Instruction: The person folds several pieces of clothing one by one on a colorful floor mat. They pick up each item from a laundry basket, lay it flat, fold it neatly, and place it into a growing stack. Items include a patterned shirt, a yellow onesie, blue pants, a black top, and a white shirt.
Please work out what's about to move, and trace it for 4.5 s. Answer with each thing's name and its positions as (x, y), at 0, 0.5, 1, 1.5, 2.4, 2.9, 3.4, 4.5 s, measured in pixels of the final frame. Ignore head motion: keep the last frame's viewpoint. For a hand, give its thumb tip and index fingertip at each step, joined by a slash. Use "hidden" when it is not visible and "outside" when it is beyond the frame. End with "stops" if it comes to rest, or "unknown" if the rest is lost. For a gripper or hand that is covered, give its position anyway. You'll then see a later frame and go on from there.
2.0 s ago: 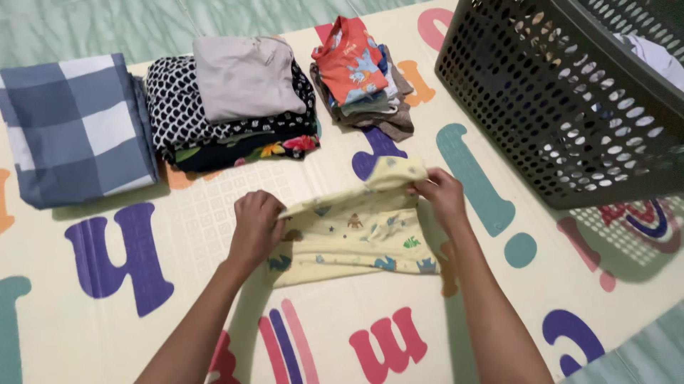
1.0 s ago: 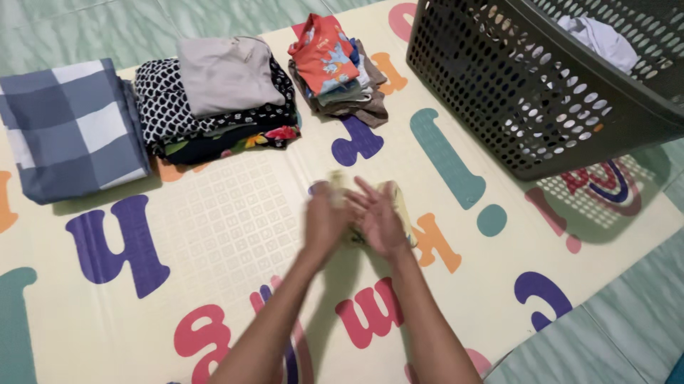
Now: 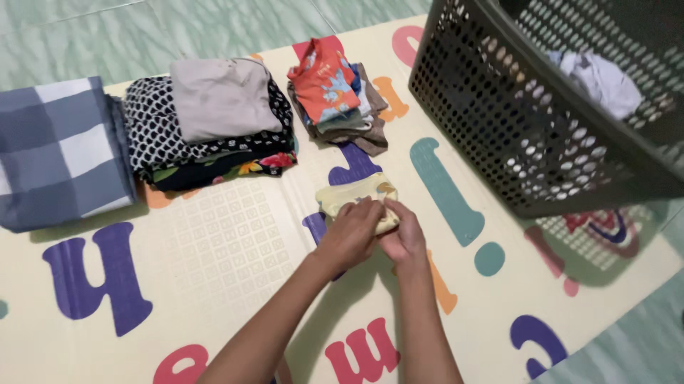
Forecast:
yellow printed baby garment: (356, 199) (341, 133) (330, 94) (332, 81) stops
blue patterned baby pants: hidden (524, 58) (524, 58) (524, 58) (524, 58) (535, 40) outside (272, 227)
left hand: (371, 235)/(379, 214) (308, 130)/(320, 147) (329, 109)/(294, 85) (418, 19)/outside (476, 114)/(465, 115) (466, 112)/(465, 109) outside (352, 161)/(349, 158)
right hand: (390, 201)/(378, 197) (362, 128)/(348, 124) (350, 112)/(344, 114) (419, 32)/(423, 16) (488, 116)/(482, 119) (540, 50)/(548, 52) outside (343, 218)/(331, 201)

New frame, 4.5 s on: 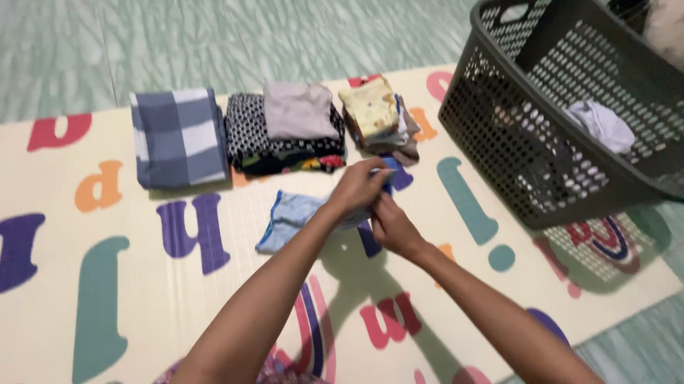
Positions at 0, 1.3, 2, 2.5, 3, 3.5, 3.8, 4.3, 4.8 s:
blue patterned baby pants: (321, 213) (436, 261) (436, 264) (420, 262) (387, 220) (392, 235) (426, 239) (397, 266) (441, 266)
left hand: (386, 173)/(384, 171) (442, 235)/(431, 235) (449, 312)/(441, 314) (406, 259)/(406, 227) (333, 196)/(339, 191) (425, 209)/(411, 219) (439, 258)/(416, 221) (429, 212)/(426, 202) (465, 310)/(469, 308)
right hand: (373, 213)/(367, 199) (431, 229)/(426, 223) (448, 222)/(431, 213) (404, 215)/(396, 217) (489, 223)/(469, 217) (400, 250)/(416, 223) (441, 222)/(437, 211) (424, 243)/(426, 236) (427, 231)/(426, 219)

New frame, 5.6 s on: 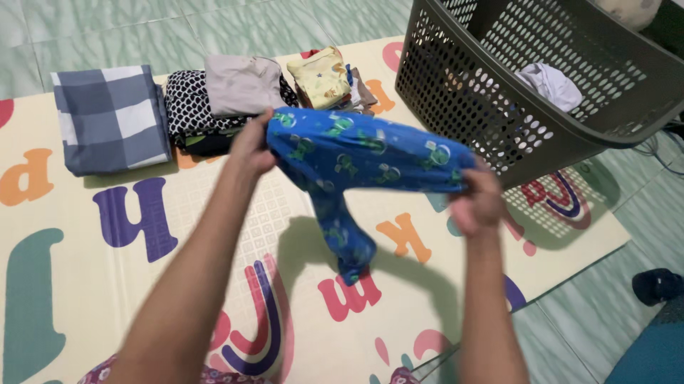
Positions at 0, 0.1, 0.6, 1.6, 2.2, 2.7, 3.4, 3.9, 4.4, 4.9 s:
blue patterned baby pants: (342, 158) (339, 153) (351, 149) (338, 188) (326, 198) (339, 184) (343, 166) (333, 167) (330, 162) (345, 163)
left hand: (276, 108)/(291, 112) (281, 97)/(295, 105) (361, 135)/(346, 130) (272, 179)/(290, 165) (281, 224)/(269, 208) (282, 194)/(282, 190) (323, 164)/(315, 144) (287, 169)/(257, 166) (308, 156)/(291, 159) (341, 167)/(331, 177)
right hand: (457, 180)/(452, 166) (476, 176)/(476, 160) (399, 95)/(391, 85) (305, 227)/(309, 203) (394, 254)/(404, 234) (443, 214)/(438, 214) (359, 168)/(370, 151) (383, 158)/(392, 149) (344, 164)/(348, 155) (359, 163)/(362, 172)

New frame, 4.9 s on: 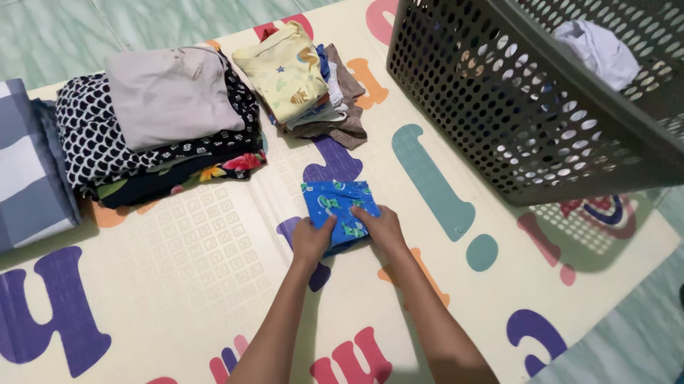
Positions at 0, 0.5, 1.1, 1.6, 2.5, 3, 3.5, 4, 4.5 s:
blue patterned baby pants: (339, 211) (298, 116) (298, 63) (310, 65) stops
black garment: hidden (467, 16) (467, 16) (467, 16) (472, 28) (538, 21) outside (265, 63) (306, 243)
left hand: (334, 214)/(322, 221) (289, 134)/(251, 113) (299, 92)/(270, 75) (355, 4)/outside (464, 35)/(464, 15) (523, 20)/(516, 6) outside outside (135, 118)/(193, 138)
right hand: (358, 209)/(361, 215) (320, 118)/(323, 108) (319, 97)/(305, 71) outside (485, 47)/(481, 53) outside (435, 32)/outside (374, 36)/(360, 26) (345, 241)/(351, 214)

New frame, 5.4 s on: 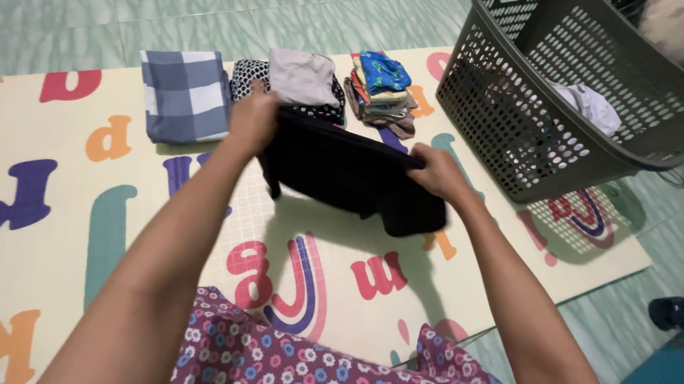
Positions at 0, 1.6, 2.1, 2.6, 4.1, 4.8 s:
black garment: (347, 171) (484, 87) (371, 197) (358, 189) (352, 178) (353, 179)
right hand: (414, 169)/(418, 160) outside (509, 280)/(508, 268) (426, 223)/(423, 195) (369, 223)/(365, 213) (385, 227)/(384, 222)

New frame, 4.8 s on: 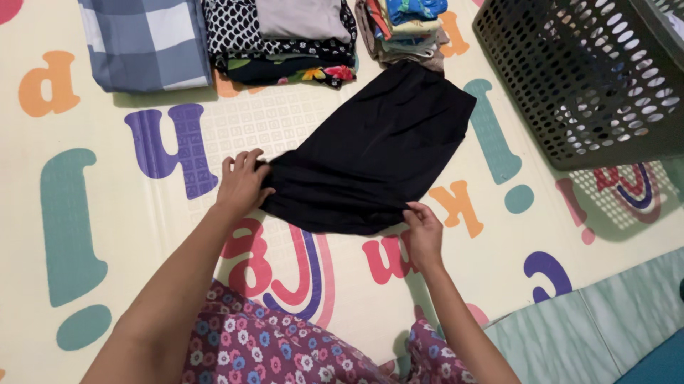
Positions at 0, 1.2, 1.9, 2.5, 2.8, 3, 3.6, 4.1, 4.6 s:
black garment: (369, 155) (375, 162) (374, 161) (373, 164) (372, 165) (379, 167) (387, 156) (438, 106) (545, 47)
left hand: (272, 194)/(270, 170) (279, 198)/(265, 175) (278, 192)/(263, 187) (269, 136)/(268, 139) (280, 135)/(286, 129) (289, 150)/(299, 152) (285, 198)/(289, 192) (266, 16)/(282, 11) outside
right hand: (405, 213)/(404, 207) (431, 222)/(434, 221) (410, 225)/(410, 234) (427, 225)/(429, 220) (432, 215)/(429, 206) (444, 208)/(441, 196) (457, 222)/(458, 216) (591, 130)/(562, 124) outside

